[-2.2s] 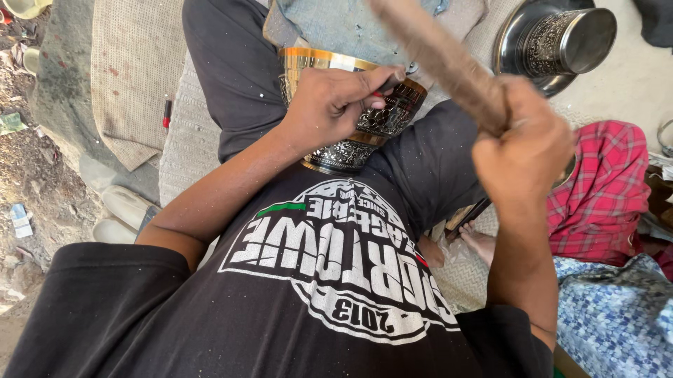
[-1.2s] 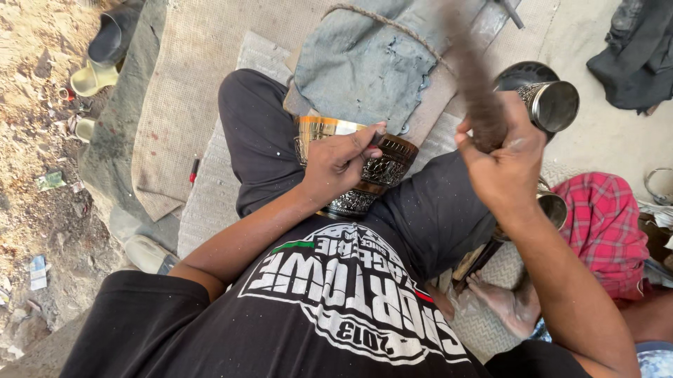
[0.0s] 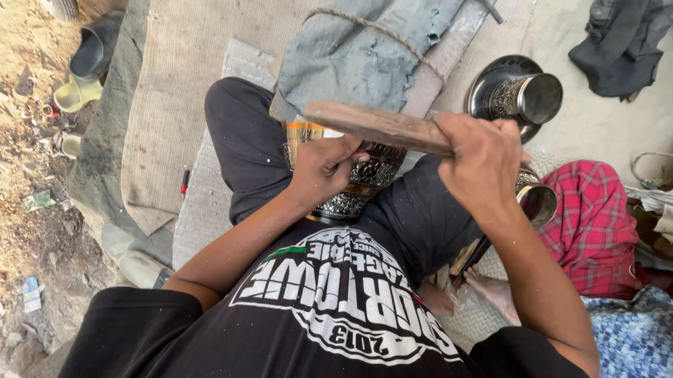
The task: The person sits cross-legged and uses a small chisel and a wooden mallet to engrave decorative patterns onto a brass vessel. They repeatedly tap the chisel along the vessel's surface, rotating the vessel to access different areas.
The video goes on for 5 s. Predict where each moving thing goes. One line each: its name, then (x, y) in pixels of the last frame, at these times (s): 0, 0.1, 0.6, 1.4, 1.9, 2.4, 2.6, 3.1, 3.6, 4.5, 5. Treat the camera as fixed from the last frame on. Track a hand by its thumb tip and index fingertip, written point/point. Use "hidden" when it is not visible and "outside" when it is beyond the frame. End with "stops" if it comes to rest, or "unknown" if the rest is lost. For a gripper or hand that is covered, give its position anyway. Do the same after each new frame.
wooden mallet stick: (405, 131) (424, 86) (428, 85) (465, 90) (408, 129) (412, 120) (414, 109) (413, 124) (424, 86) (414, 123) (420, 97)
left hand: (353, 153)/(370, 127) (349, 153)/(372, 126) (359, 153)/(370, 126) (355, 153)/(374, 126) (359, 153)/(370, 128) (352, 147)/(368, 122) (356, 149)/(370, 122) (355, 146)/(370, 123) (358, 146)/(357, 117) (357, 148)/(360, 125) (346, 149)/(361, 123)
right hand: (456, 151)/(440, 130) (441, 133)/(452, 111) (444, 136)/(451, 109) (441, 149)/(456, 124) (454, 160)/(443, 135) (459, 150)/(444, 124) (452, 146)/(444, 111) (457, 158)/(452, 137) (459, 133)/(443, 98) (465, 140)/(446, 113) (449, 145)/(448, 119)

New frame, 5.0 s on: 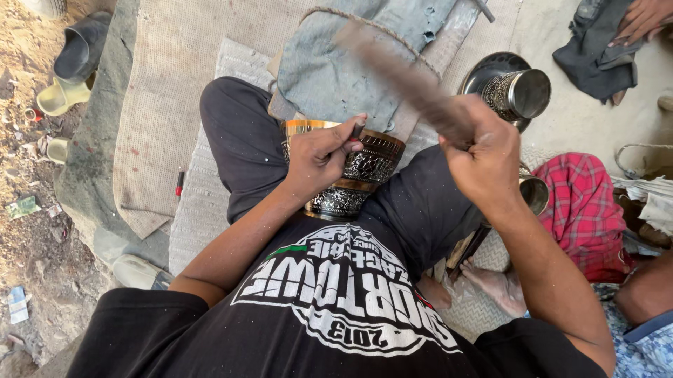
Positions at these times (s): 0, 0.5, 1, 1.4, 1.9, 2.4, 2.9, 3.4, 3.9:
wooden mallet stick: (419, 89) (442, 73) (418, 100) (408, 118) (427, 97) (400, 113) (408, 106) (449, 96) (473, 80)
left hand: (346, 143)/(360, 116) (349, 141)/(360, 113) (348, 138)/(361, 110) (353, 139)/(356, 117) (347, 136)/(351, 105) (351, 138)/(357, 112) (351, 139)/(360, 113) (345, 143)/(364, 117) (360, 147)/(362, 120)
right hand: (448, 136)/(447, 110) (462, 118)/(469, 85) (467, 131)/(453, 96) (461, 141)/(443, 110) (481, 122)/(466, 92) (460, 130)/(439, 106) (457, 130)/(448, 101) (456, 149)/(467, 133) (443, 134)/(461, 95)

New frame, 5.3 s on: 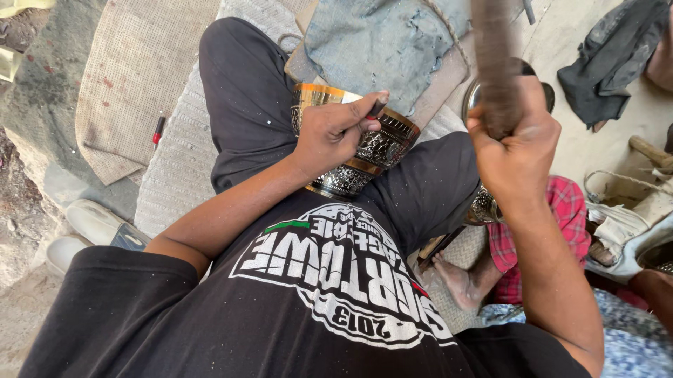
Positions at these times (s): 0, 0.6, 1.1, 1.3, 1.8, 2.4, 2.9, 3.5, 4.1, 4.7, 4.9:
wooden mallet stick: (496, 63) (455, 70) (437, 88) (446, 107) (520, 155) (441, 139) (457, 137) (433, 141) (427, 147) (445, 140) (427, 139)
small metal chisel with red band: (375, 109) (368, 111) (364, 114) (386, 119) (390, 133) (387, 129) (386, 126) (384, 127) (385, 132) stops
engraved black and gold brass vessel: (352, 140) (351, 145) (350, 148) (352, 148) (347, 150) (343, 149) stops
left hand: (370, 120)/(384, 92) (359, 121)/(375, 95) (362, 122)/(374, 94) (376, 123)/(405, 103) (366, 127)/(409, 125) (363, 124)/(400, 123) (359, 124)/(398, 121) (358, 125)/(393, 124) (355, 129)/(394, 124) (350, 135)/(391, 132) (353, 133)/(389, 130)
right hand: (478, 114)/(491, 85) (468, 126)/(476, 99) (478, 146)/(483, 115) (467, 153)/(471, 145) (427, 180)/(461, 163) (438, 186)/(455, 168) (432, 177)/(452, 160) (426, 181)/(449, 162) (429, 189)/(437, 179) (433, 176)/(456, 156) (443, 187)/(450, 168)

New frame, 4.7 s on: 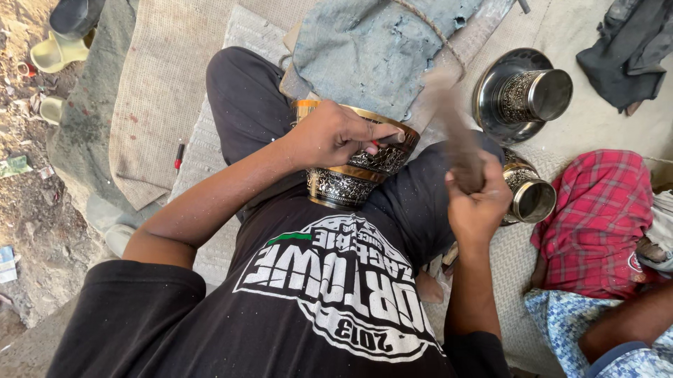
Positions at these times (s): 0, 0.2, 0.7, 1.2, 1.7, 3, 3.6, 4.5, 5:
wooden mallet stick: (455, 136) (438, 137) (440, 135) (491, 123) (482, 129) (492, 127) (505, 138) (480, 113) (517, 97)
engraved black and gold brass vessel: (352, 153) (351, 152) (351, 151) (351, 151) (351, 151) (349, 147) (350, 144) (347, 138) (345, 138)
left hand: (359, 139)/(398, 133) (362, 137)/(397, 131) (368, 134)/(397, 123) (369, 137)/(399, 124) (372, 138)/(401, 123) (377, 153)/(404, 135) (374, 153)/(374, 148) (377, 143)/(403, 122) (379, 138)/(404, 120)
right hand: (447, 174)/(468, 151) (458, 183)/(464, 164) (472, 171)/(470, 148) (452, 170)/(474, 142) (452, 171)/(467, 149) (454, 175)/(488, 152) (455, 173)/(478, 158) (464, 159)/(482, 137) (448, 158)/(472, 134)

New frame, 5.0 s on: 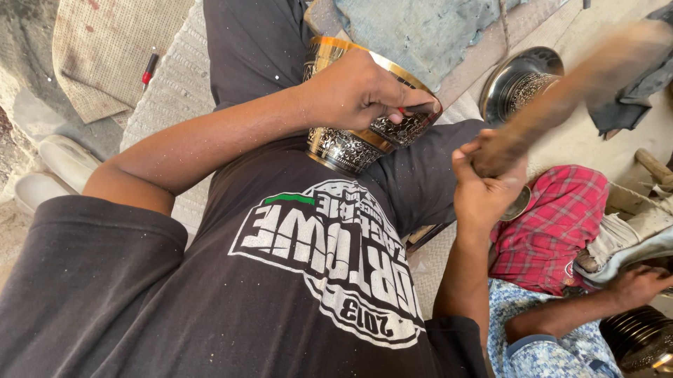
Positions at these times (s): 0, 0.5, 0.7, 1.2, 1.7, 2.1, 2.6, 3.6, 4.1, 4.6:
wooden mallet stick: (552, 107) (459, 111) (457, 115) (442, 144) (508, 208) (459, 160) (466, 164) (439, 156) (450, 167) (404, 168)
small metal chisel with red band: (417, 109) (416, 110) (415, 110) (409, 137) (411, 139) (411, 131) (413, 128) (399, 114) (384, 115) (371, 124)
engraved black and gold brass vessel: (364, 106) (363, 106) (363, 106) (363, 103) (366, 97) (366, 98) (367, 95) (360, 90) (355, 93) (348, 102)
left hand: (399, 115)/(436, 103) (398, 121)/(432, 102) (399, 120)/(433, 103) (385, 138)/(423, 140) (388, 133)/(400, 136) (388, 132)/(422, 134) (387, 126)/(410, 130) (379, 117)/(415, 114) (356, 107)/(389, 115) (346, 123)/(380, 124)
right hand: (460, 152)/(494, 134) (470, 152)/(478, 139) (470, 154)/(477, 139) (425, 184)/(437, 168) (439, 189)/(465, 186) (433, 191)/(457, 179) (447, 192)/(471, 181) (424, 179)/(447, 170) (409, 182)/(441, 174) (403, 184)/(437, 184)

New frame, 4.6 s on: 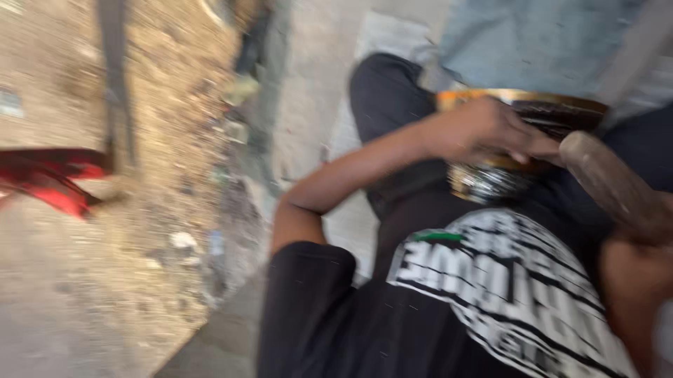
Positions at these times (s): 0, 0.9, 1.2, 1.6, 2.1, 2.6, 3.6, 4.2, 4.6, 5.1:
wooden mallet stick: (615, 189) outside (634, 129) outside outside outside (672, 132) outside outside (658, 138)
small metal chisel with red band: (545, 155) (592, 112) (591, 113) (589, 119) (593, 115) (592, 116) (579, 122) (582, 121) (578, 122) (586, 123)
engraved black and gold brass vessel: (510, 142) (525, 153) (535, 152) (547, 149) (541, 148) (540, 149) (537, 157) (548, 156) (546, 155) (542, 157)
left hand: (514, 161)/(558, 153) (562, 133)/(614, 92) (561, 131)/(622, 95) (571, 130)/(624, 96) (553, 127)/(621, 95) (541, 127)/(620, 93) (562, 131)/(613, 99) (548, 129)/(613, 104) (537, 129)/(606, 108) (552, 131)/(616, 107)
right hand: (621, 208)/outside (629, 186)/outside (666, 182)/outside outside outside outside outside outside outside outside

